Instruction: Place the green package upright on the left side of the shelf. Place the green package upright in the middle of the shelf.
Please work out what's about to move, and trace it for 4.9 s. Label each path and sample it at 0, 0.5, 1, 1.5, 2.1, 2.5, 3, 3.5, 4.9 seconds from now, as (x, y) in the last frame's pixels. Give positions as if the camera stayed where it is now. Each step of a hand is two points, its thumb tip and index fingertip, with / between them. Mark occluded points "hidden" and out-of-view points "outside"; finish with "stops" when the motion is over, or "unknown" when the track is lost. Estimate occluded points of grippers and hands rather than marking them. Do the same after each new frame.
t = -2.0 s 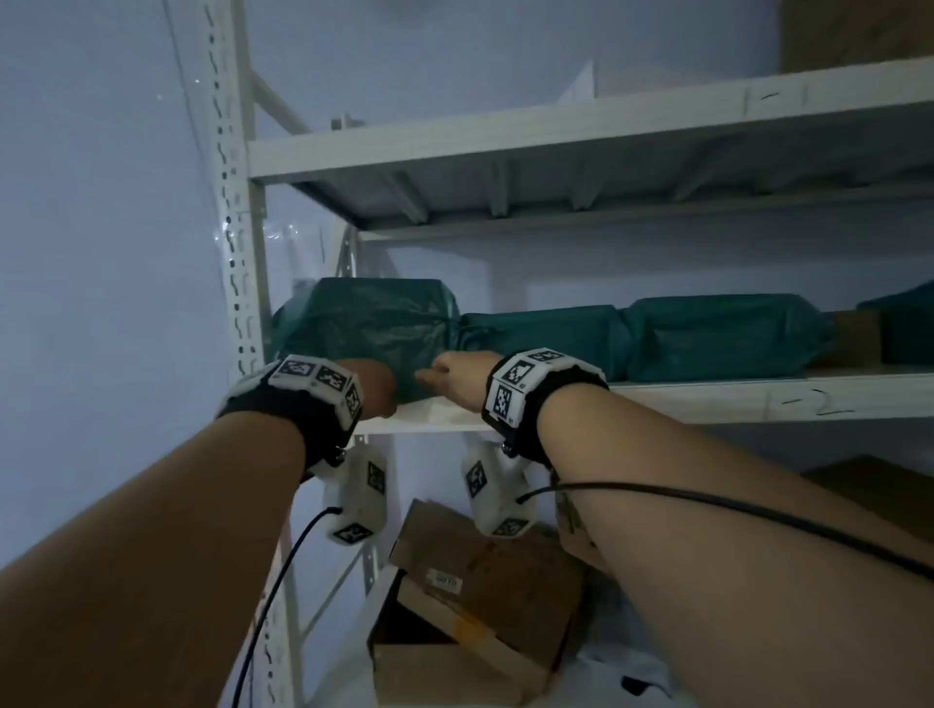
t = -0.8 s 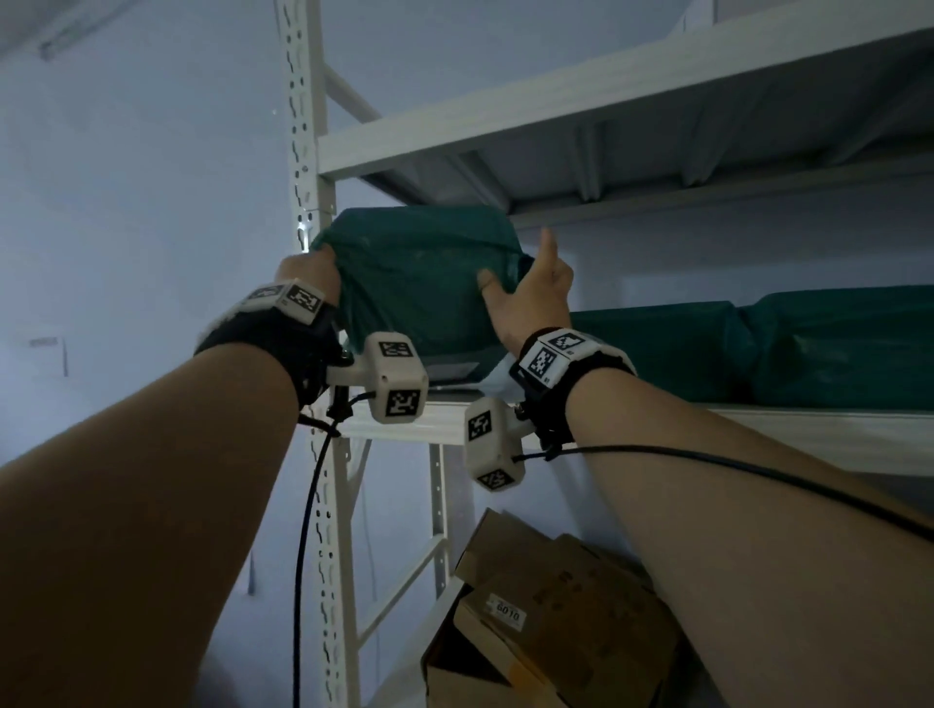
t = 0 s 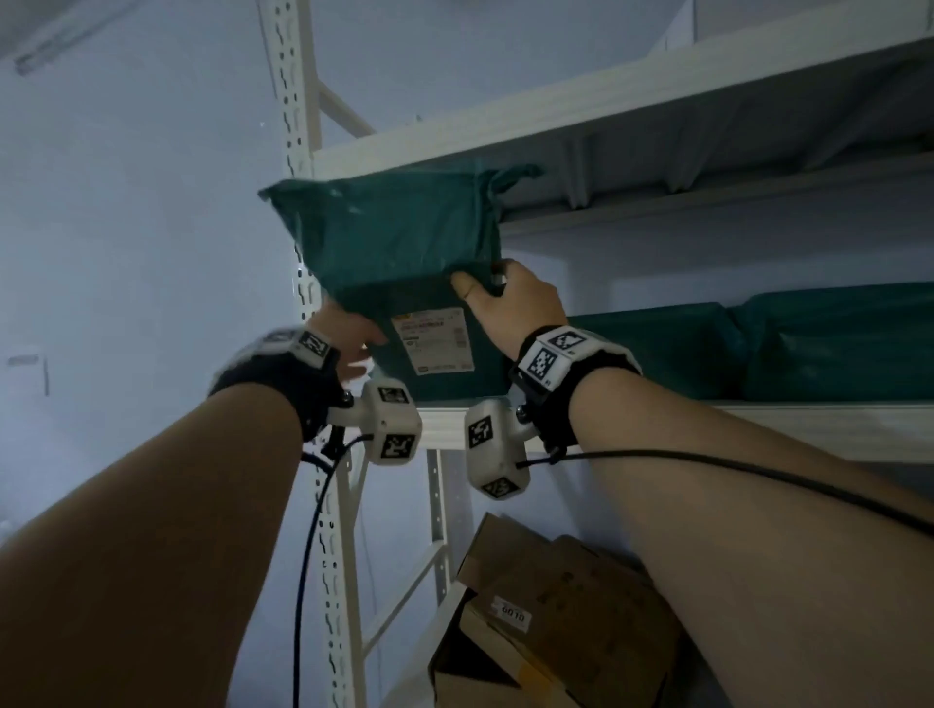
narrow green package: (409, 277) (404, 261) (425, 281) (430, 296) (413, 297) (408, 297) (406, 299) (410, 299) (416, 300)
left hand: (383, 337)/(373, 294) (351, 258)/(355, 276) (412, 342)/(385, 320) (405, 371)/(372, 340) (389, 382)/(359, 384) (380, 399)/(351, 373) (377, 400)/(374, 373) (377, 398)/(387, 374) (439, 344)/(440, 348)
right hand: (455, 266)/(484, 271) (450, 260)/(476, 211) (467, 308)/(492, 304) (474, 359)/(488, 365) (473, 390)/(478, 386) (459, 398)/(461, 405) (429, 449)/(455, 384) (427, 448)/(427, 368) (463, 338)/(455, 339)

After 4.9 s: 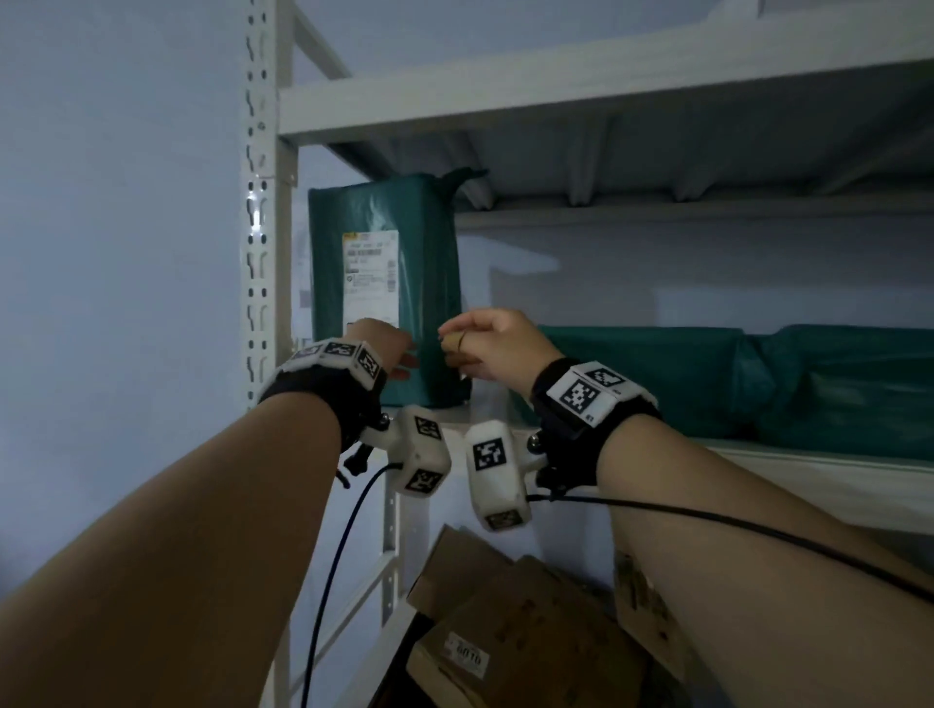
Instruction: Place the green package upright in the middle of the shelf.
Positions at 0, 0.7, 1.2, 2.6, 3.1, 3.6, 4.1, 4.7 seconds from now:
wide green package: (654, 377) (587, 375) (584, 321) (593, 278) (589, 285) (580, 285) (582, 293) (542, 292)
left hand: (413, 344)/(413, 348) (527, 392)/(494, 388) (487, 286)/(490, 313) (532, 235)/(502, 245) (529, 309)/(507, 349) (516, 316)/(497, 361) (512, 339)/(493, 371) (445, 358)/(425, 354)
right hand: (444, 342)/(435, 342) (711, 350)/(702, 324) (727, 291)/(718, 311) (656, 296)/(681, 319) (648, 335)/(667, 373) (643, 323)/(688, 361) (636, 347)/(647, 363) (583, 353)/(604, 368)

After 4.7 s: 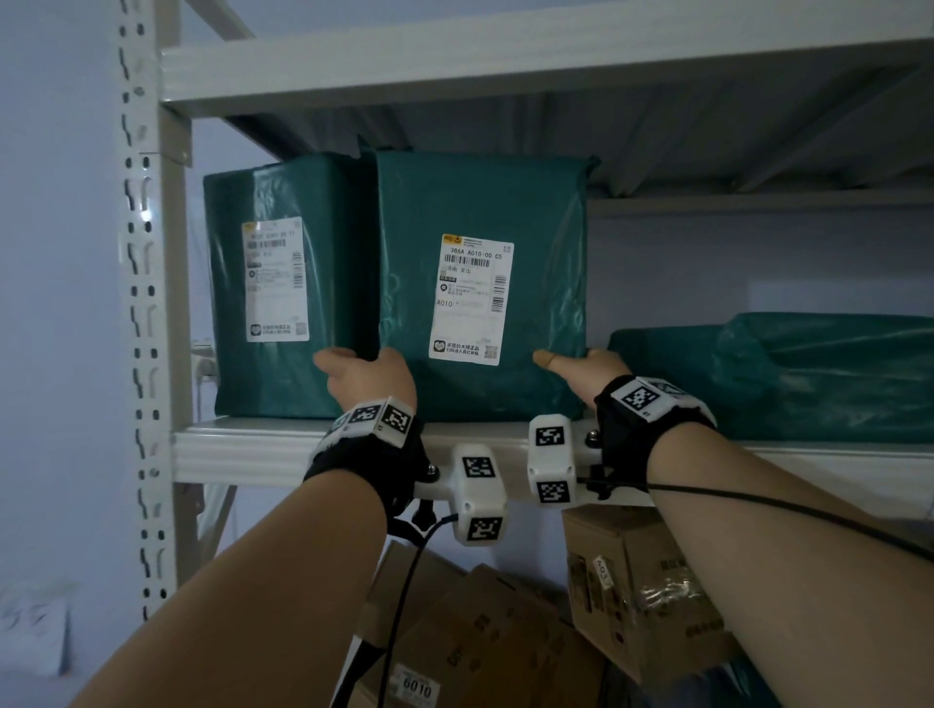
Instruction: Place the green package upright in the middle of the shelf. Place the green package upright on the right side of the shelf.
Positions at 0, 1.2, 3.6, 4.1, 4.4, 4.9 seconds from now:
wide green package: (483, 285) (459, 285) (488, 278) stops
tall green package: (825, 377) (825, 377) (757, 345) (716, 284) (727, 264) (711, 250)
left hand: (377, 359)/(354, 356) (369, 369)/(349, 374) (718, 339)/(694, 350) (667, 173)/(670, 205) (716, 247)/(701, 190) (688, 216)/(597, 220)
right hand: (528, 349)/(551, 365) (506, 362)/(528, 380) outside (862, 289)/(842, 305) (907, 223)/(898, 289) outside

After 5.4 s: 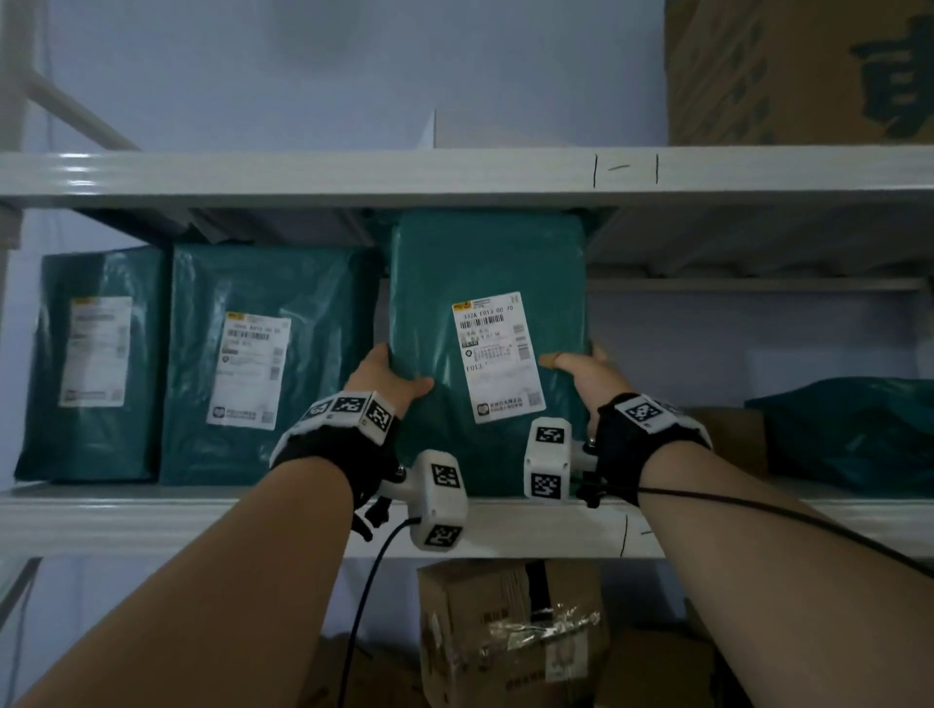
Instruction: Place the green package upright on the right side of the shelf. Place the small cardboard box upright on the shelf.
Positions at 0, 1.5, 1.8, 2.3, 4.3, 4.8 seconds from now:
tall green package: (489, 347) (456, 347) (451, 349) (448, 342) stops
left hand: (432, 380)/(405, 351) (356, 452)/(345, 465) (371, 474)/(353, 483) (450, 437)/(447, 446) unknown
right hand: (530, 363)/(551, 348) (490, 401)/(539, 388) (489, 420)/(533, 401) (515, 426)/(557, 404) (652, 402)/(649, 415) unknown

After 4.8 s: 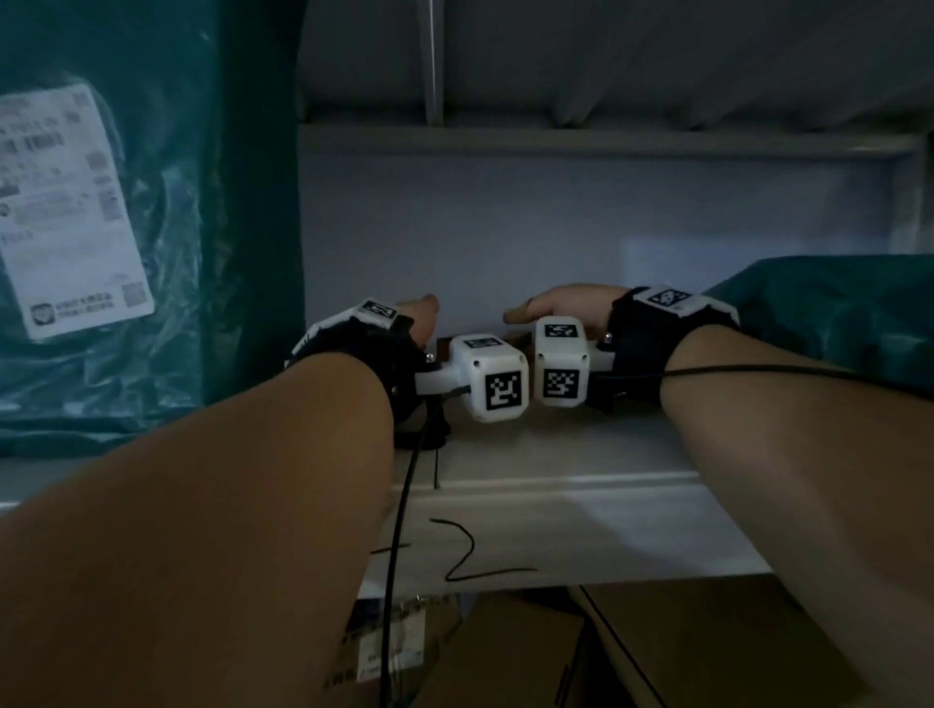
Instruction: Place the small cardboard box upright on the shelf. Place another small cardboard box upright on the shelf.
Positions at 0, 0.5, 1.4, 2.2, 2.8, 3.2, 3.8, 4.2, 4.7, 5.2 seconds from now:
small cardboard box: (474, 339) (479, 287) (383, 320) (319, 327) (328, 329) (347, 283) stops
taller cardboard box: (613, 352) (613, 352) (613, 352) (613, 352) (613, 352) (613, 352) (613, 352) (613, 352) (613, 352) (614, 281)
left hand: (433, 299)/(436, 311) (440, 277)/(455, 283) (294, 154)/(316, 135) (251, 212)/(276, 177) (271, 207)/(303, 183) (343, 173)/(364, 163) (557, 259)/(532, 276) (593, 260)/(559, 287) (602, 289)/(575, 319) (599, 226)/(583, 262)

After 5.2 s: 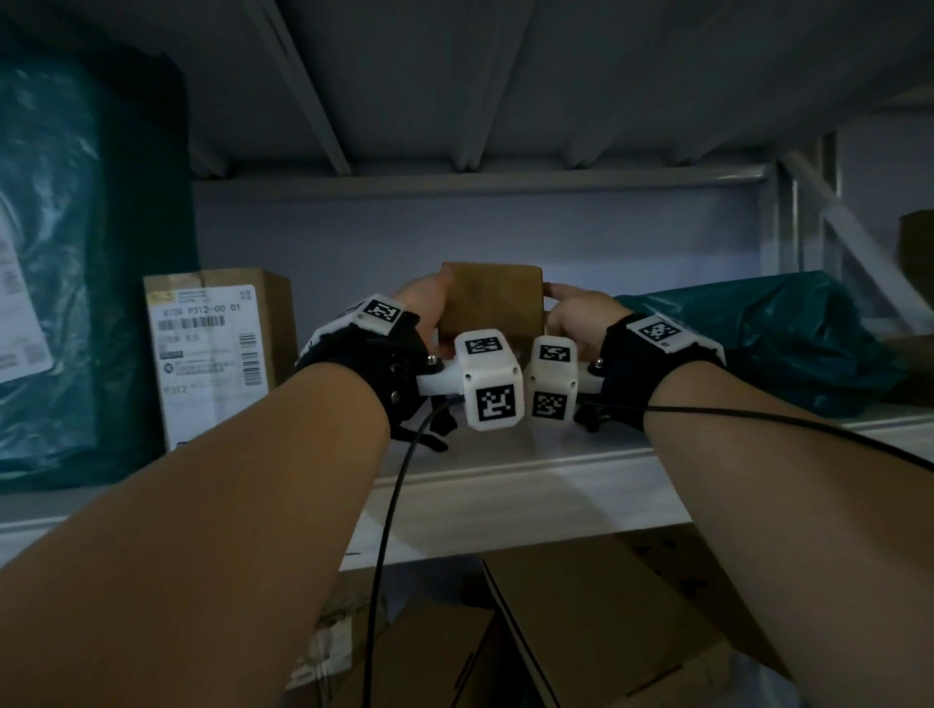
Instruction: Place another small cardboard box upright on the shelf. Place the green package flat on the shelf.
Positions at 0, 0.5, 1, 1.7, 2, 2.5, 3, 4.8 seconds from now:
taller cardboard box: (492, 309) (466, 295) (417, 306) (306, 324) (291, 326) (296, 280) stops
crumpled green package: (766, 336) (766, 336) (766, 336) (766, 336) (766, 336) (766, 336) (766, 336) (833, 246)
left hand: (457, 268)/(458, 296) (427, 214)/(418, 225) (363, 187)/(374, 197) (240, 278)/(238, 302) (240, 282)/(253, 270) (236, 156)/(285, 162) (570, 257)/(587, 263) (723, 34)/(715, 127)
right hand: (547, 337)/(533, 285) (477, 250)/(517, 208) (429, 250)/(470, 209) (370, 376)/(390, 323) (375, 381)/(374, 343) (454, 311)/(446, 306) (759, 308)/(753, 305) (866, 203)/(906, 217)

